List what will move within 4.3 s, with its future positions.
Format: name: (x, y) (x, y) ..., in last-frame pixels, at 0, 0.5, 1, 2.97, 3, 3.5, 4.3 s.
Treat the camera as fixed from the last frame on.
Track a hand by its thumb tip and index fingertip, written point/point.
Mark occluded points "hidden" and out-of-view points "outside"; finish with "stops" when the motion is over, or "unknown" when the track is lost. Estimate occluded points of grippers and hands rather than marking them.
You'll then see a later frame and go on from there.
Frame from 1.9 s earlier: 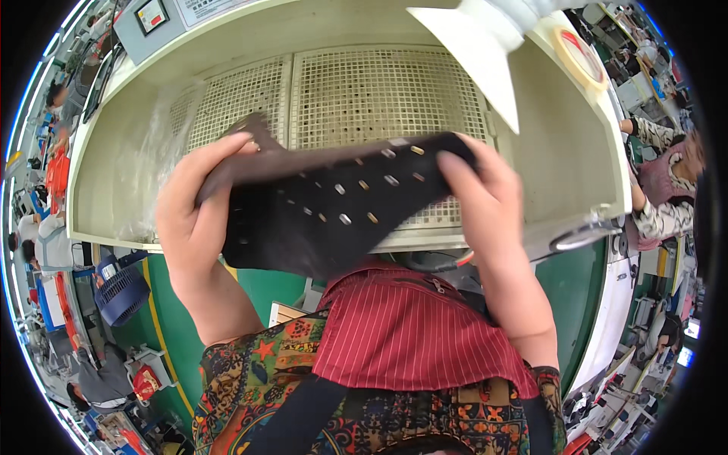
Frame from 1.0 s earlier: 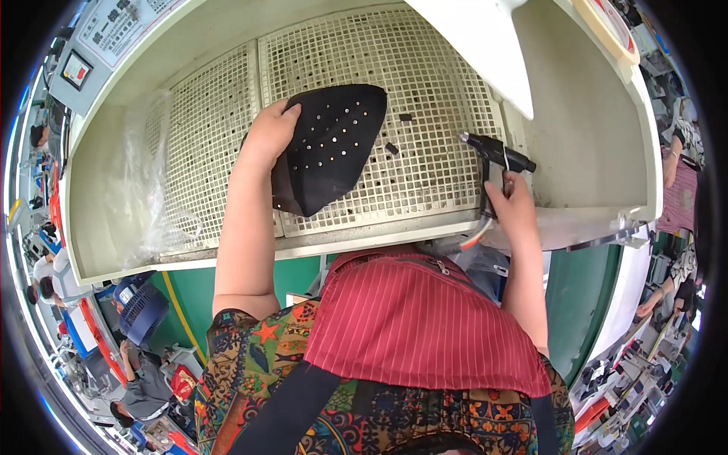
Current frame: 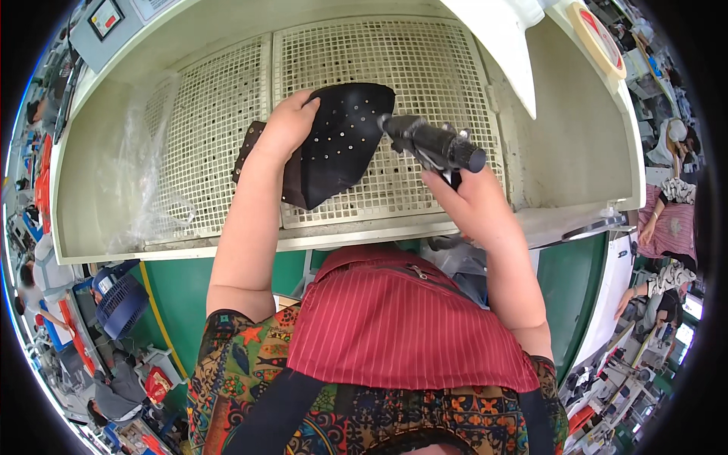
studded black and brown shoe upper: (333, 143) (333, 144) (335, 148) (305, 160) (305, 159) (305, 164) (319, 151)
black spray gun: (436, 147) (450, 156) (449, 189) (344, 212) (343, 211) (370, 205) (472, 159)
left hand: (318, 99)/(322, 97) (322, 103)/(326, 97) (320, 117)/(318, 106) (262, 201)/(262, 187) (262, 201)/(263, 187) (268, 195)/(272, 177) (267, 168)/(268, 155)
right hand: (429, 177)/(435, 154) (446, 183)/(454, 157) (447, 216)/(453, 184) (362, 237)/(365, 210) (360, 236)/(364, 210) (384, 229)/(376, 196) (462, 180)/(465, 168)

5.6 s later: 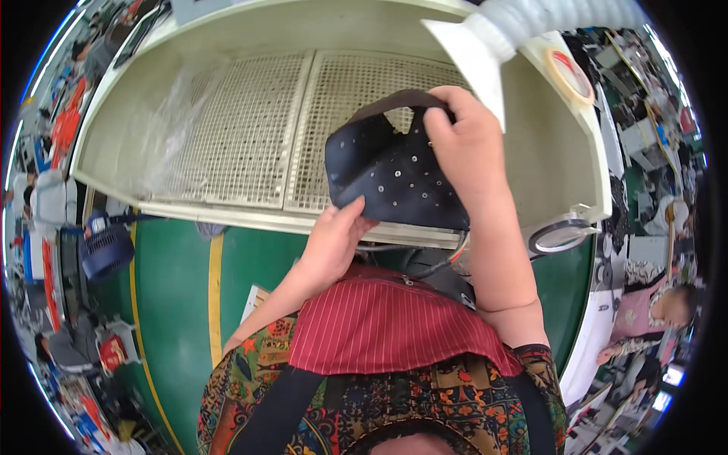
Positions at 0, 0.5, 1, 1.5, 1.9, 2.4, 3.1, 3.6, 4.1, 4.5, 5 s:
studded black and brown shoe upper: (392, 168) (306, 179) (288, 210) (310, 145) (314, 162) (316, 165) (315, 164) (316, 165) stops
black spray gun: hidden (461, 178) (461, 178) (461, 178) (461, 178) (459, 173) (386, 130) (380, 140) (405, 162) (413, 166) (430, 171)
left hand: (353, 194)/(373, 188) (274, 168)/(277, 133) (240, 205)/(250, 172) (285, 124)/(295, 119) (292, 143)/(307, 137) (291, 145)/(302, 148) (294, 143)/(307, 142) (298, 145)/(311, 140) (297, 161)/(310, 155) (296, 158)/(306, 159) (289, 149)/(296, 147)
right hand: (435, 110)/(432, 98) (361, 163)/(372, 141) (293, 149)/(303, 149) (326, 113)/(335, 90) (479, 206)/(485, 199) (459, 187)/(458, 188) (384, 166)/(388, 149) (386, 170)/(392, 147) (409, 191)/(413, 168) (414, 196)/(419, 171) (426, 199)/(431, 185)

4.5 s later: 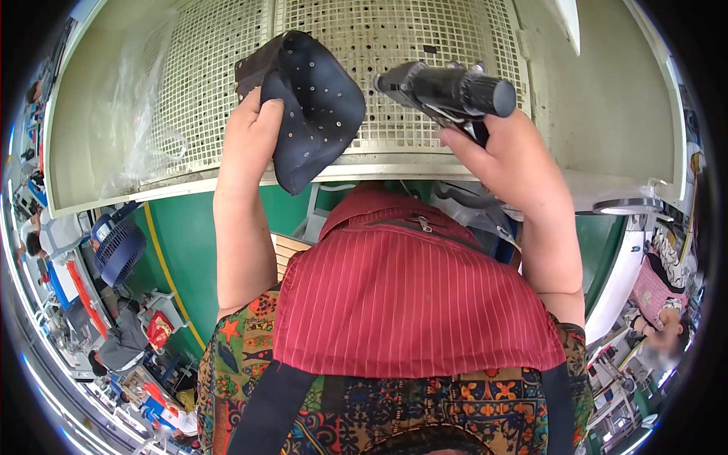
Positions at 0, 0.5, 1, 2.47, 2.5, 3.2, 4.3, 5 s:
studded black and brown shoe upper: (309, 108) (311, 105) (325, 106) (540, 405) (539, 403) (528, 401) (575, 343) (600, 303)
black spray gun: (446, 93) (465, 92) (497, 100) (480, 92) stops
white plastic basket: hidden hidden hidden (508, 420) (508, 420) (508, 420) (538, 386) (566, 346)
studded black and brown shoe upper: hidden hidden hidden (521, 435) (521, 435) (521, 435) (543, 418) (552, 358)
left hand: (276, 99)/(292, 94) (264, 91)/(274, 84) (184, 76)/(204, 36) (553, 239)/(576, 233) (545, 228)/(567, 221) (537, 241)/(554, 235) (510, 233)/(521, 225) (488, 234)/(500, 224)
right hand: (450, 136)/(454, 98) (464, 133)/(467, 110) (487, 142)/(496, 120) (540, 426)/(542, 426) (538, 424)/(540, 424) (517, 417)/(514, 417) (540, 327)/(539, 335) (530, 342)/(522, 344)

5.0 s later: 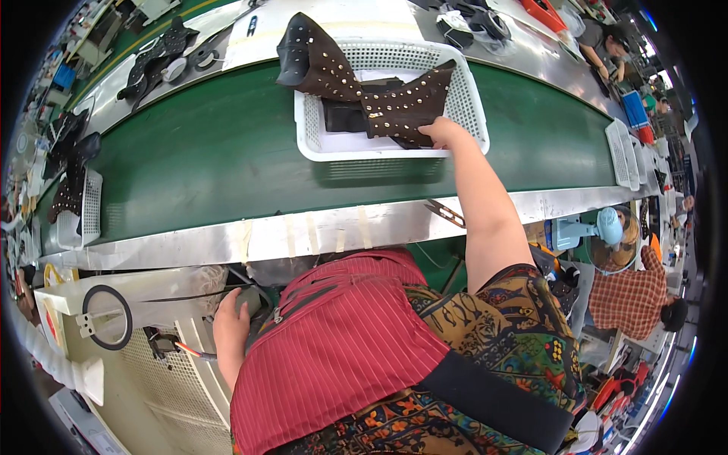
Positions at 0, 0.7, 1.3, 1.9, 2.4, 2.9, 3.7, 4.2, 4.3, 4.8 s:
black spray gun: (159, 342) (159, 342) (159, 342) (159, 342) (159, 342) (159, 342) (166, 326) (151, 365) (146, 380) (145, 397)
studded black and brown shoe upper: (409, 108) (432, 121) (180, 330) outside outside outside (161, 450) (172, 442) (172, 441) (172, 454)
left hand: (244, 306)/(236, 290) (232, 270)/(222, 244) (231, 264)/(227, 248) (183, 368)/(184, 351) (196, 409)/(199, 403) outside (179, 421)/(179, 413) stops
right hand: (419, 128)/(430, 133) (368, 122)/(387, 130) (271, 342)/(274, 325) (233, 342)/(180, 340) (270, 414)/(236, 421) (158, 410)/(154, 410) (176, 319)/(171, 305) (165, 368)/(161, 359) (163, 385)/(156, 374) (160, 398)/(149, 388)

